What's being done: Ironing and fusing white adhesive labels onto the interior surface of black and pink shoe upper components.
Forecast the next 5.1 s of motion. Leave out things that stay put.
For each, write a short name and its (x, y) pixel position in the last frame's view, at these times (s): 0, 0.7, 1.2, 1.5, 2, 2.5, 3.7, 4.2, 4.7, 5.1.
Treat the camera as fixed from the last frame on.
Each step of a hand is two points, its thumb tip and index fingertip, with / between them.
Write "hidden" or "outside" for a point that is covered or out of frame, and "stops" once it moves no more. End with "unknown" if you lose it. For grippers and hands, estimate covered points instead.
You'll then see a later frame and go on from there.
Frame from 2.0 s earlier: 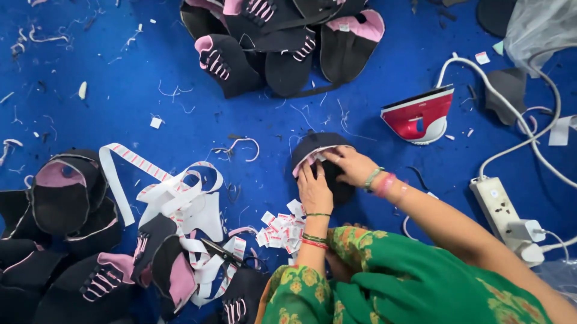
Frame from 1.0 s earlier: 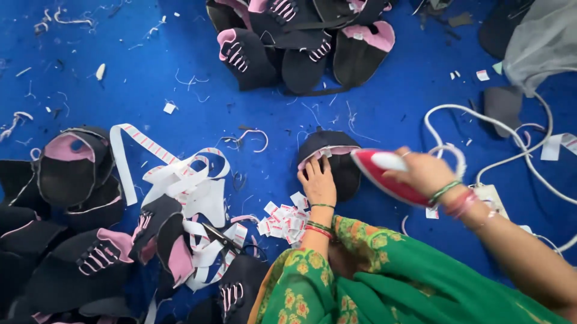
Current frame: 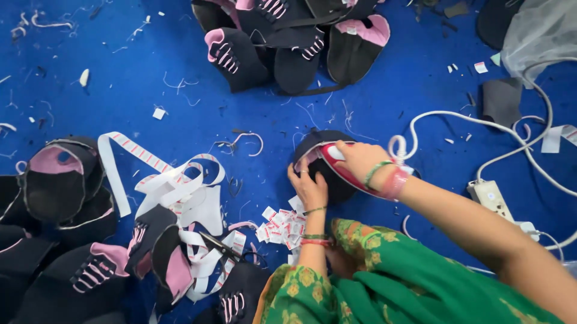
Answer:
red and white electric iron: (361, 168) (365, 172) (360, 166) (373, 172) (362, 160) (375, 173) (360, 166) (381, 171) (412, 133) (438, 90)
black shoe upper with pink lining: (326, 166) (325, 169) (328, 165) (327, 165) (326, 160) (326, 165) (330, 159) (330, 165) (327, 160) (312, 189)
left hand: (316, 175)/(304, 157) (313, 174)/(305, 154) (314, 174)/(308, 154) (311, 173)/(313, 155) (313, 171)/(303, 152) (313, 169)/(314, 148) (314, 169)/(308, 149) (313, 172)/(307, 153) (307, 173)/(315, 145) (297, 156)/(316, 148)
right hand: (336, 164)/(341, 148) (345, 172)/(347, 153) (337, 161)/(344, 147) (348, 162)/(358, 145) (336, 171)/(340, 153) (346, 160)/(355, 144) (336, 160)/(345, 146) (353, 153)/(359, 143) (402, 131)/(420, 119) (427, 110)/(440, 101)

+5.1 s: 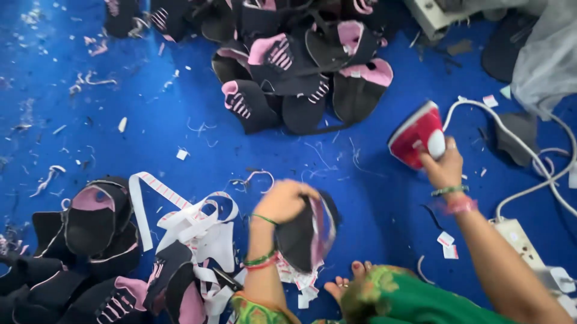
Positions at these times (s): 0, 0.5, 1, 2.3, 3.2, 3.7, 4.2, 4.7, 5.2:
red and white electric iron: (419, 137) (427, 158) (427, 170) stops
black shoe upper with pink lining: (307, 229) outside outside hidden hidden hidden hidden hidden hidden
black shoe upper with pink lining: (185, 296) (185, 296) (191, 310) (338, 206) (339, 220) (340, 222) (344, 225) (350, 221) (350, 221)
curved pink fabric trimming: hidden hidden hidden hidden (366, 211) (312, 194) stops
left hand: (296, 197)/(314, 189) (120, 308)/(87, 294) (194, 303)/(180, 296) unknown
right hand: (424, 152)/(437, 142) (424, 158)/(441, 154) (396, 202)/(395, 201) (353, 199)/(356, 176) (377, 209)/(376, 208) (370, 208)/(361, 201) (362, 228)/(353, 207) (407, 263)/(405, 260) (435, 244)/(445, 240)

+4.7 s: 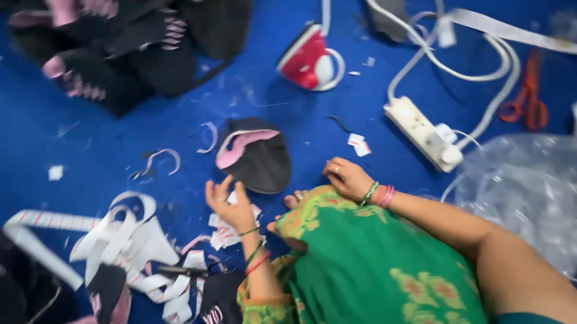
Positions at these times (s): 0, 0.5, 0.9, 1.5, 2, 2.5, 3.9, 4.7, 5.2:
small white label with red print: (355, 140) (356, 143) (337, 140) (271, 175) (244, 174) (247, 150) stops
left hand: (241, 183)/(222, 180) (242, 193)/(239, 185) (283, 182)/(280, 173) (268, 168)/(272, 152) (241, 175)/(236, 165) (245, 149)/(243, 147) (245, 148)/(243, 147) (253, 167)/(245, 151) (249, 167)/(238, 148)
right hand: (329, 174)/(327, 172) (352, 143)/(359, 137) (344, 142)/(345, 132) (306, 168)/(304, 163) (288, 174)/(272, 153) (278, 178)/(259, 143) (274, 177)/(254, 148) stops

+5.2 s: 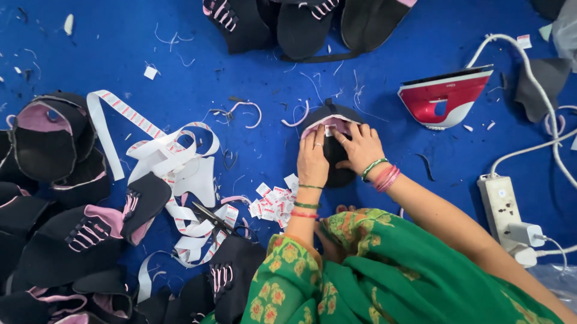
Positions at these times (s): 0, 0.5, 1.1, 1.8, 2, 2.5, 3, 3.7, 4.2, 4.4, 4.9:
black shoe upper with pink lining: (332, 145) (333, 140) (333, 142) (332, 138) (333, 140) (334, 140) (336, 140) (336, 139) (339, 136) (333, 138) (339, 139)
small white label with red print: (330, 131) (330, 126) (330, 128) (328, 125) (328, 126) (327, 126) (330, 127) (332, 126) (338, 121) (335, 127) (336, 126)
left hand: (322, 149)/(323, 127) (324, 146)/(324, 126) (286, 132)/(287, 123) (329, 154)/(326, 132) (328, 152)/(326, 129) (335, 152)/(324, 126) (336, 154)/(327, 127) (328, 150)/(330, 126) (333, 152)/(333, 125) (332, 153)/(329, 126) (333, 157)/(328, 128)
right hand: (340, 168)/(333, 130) (340, 162)/(334, 123) (341, 164)/(332, 124) (339, 163)/(333, 122) (341, 163)/(331, 124) (341, 162)/(332, 124) (342, 162)/(334, 124) (343, 163)/(336, 127) (347, 160)/(337, 122) (352, 156)/(348, 128) (437, 118)/(460, 113)

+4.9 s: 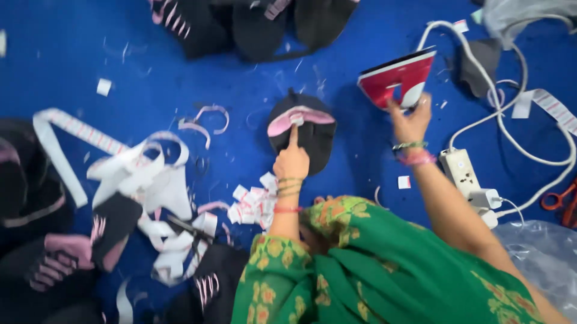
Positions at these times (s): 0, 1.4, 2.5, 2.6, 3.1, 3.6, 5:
red and white electric iron: (398, 81) (404, 69) (347, 136) (347, 137) (338, 131) (375, 145) (380, 79)
black shoe upper with pink lining: (302, 133) (302, 135) (298, 130) (294, 126) (299, 131) (299, 124) (294, 124)
left hand: (300, 152)/(291, 124) (299, 151)/(291, 123) (296, 152)/(288, 128) (286, 148)/(281, 131) (290, 144)/(274, 119) (286, 138)/(277, 117) (292, 109)/(288, 104)
right hand: (388, 103)/(408, 95) (400, 84)/(420, 69) (315, 132)/(321, 117) (316, 131)/(324, 117) (302, 135)/(305, 119) (349, 133)/(358, 111) (360, 116)/(375, 95)

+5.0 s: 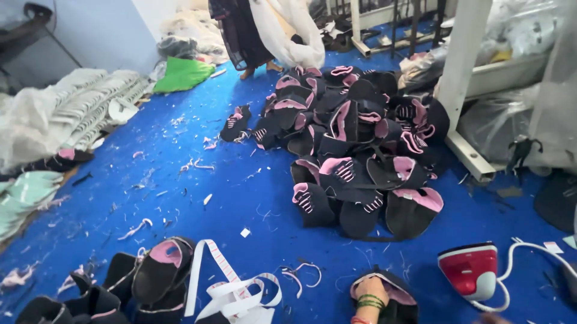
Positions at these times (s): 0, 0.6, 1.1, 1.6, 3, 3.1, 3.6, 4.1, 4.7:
black shoe upper with pink lining: (386, 299) (386, 307) (386, 314) (395, 314) (386, 304) (385, 303) (389, 301) (390, 307) (384, 299)
small white label with red print: hidden hidden hidden hidden hidden hidden hidden (378, 292) outside
left hand: (386, 284)/(383, 279) (387, 297)/(384, 294) (392, 297)/(387, 294) (401, 305)/(397, 299) (389, 299)/(388, 296) (388, 299)/(387, 298) (391, 296)/(387, 289) (368, 296)/(371, 296) outside
right hand: (459, 313)/(475, 295) outside/(392, 313) outside/(396, 301) outside/(402, 306) outside/(396, 296) outside/(396, 297) outside/(397, 292) outside/(395, 298) outside

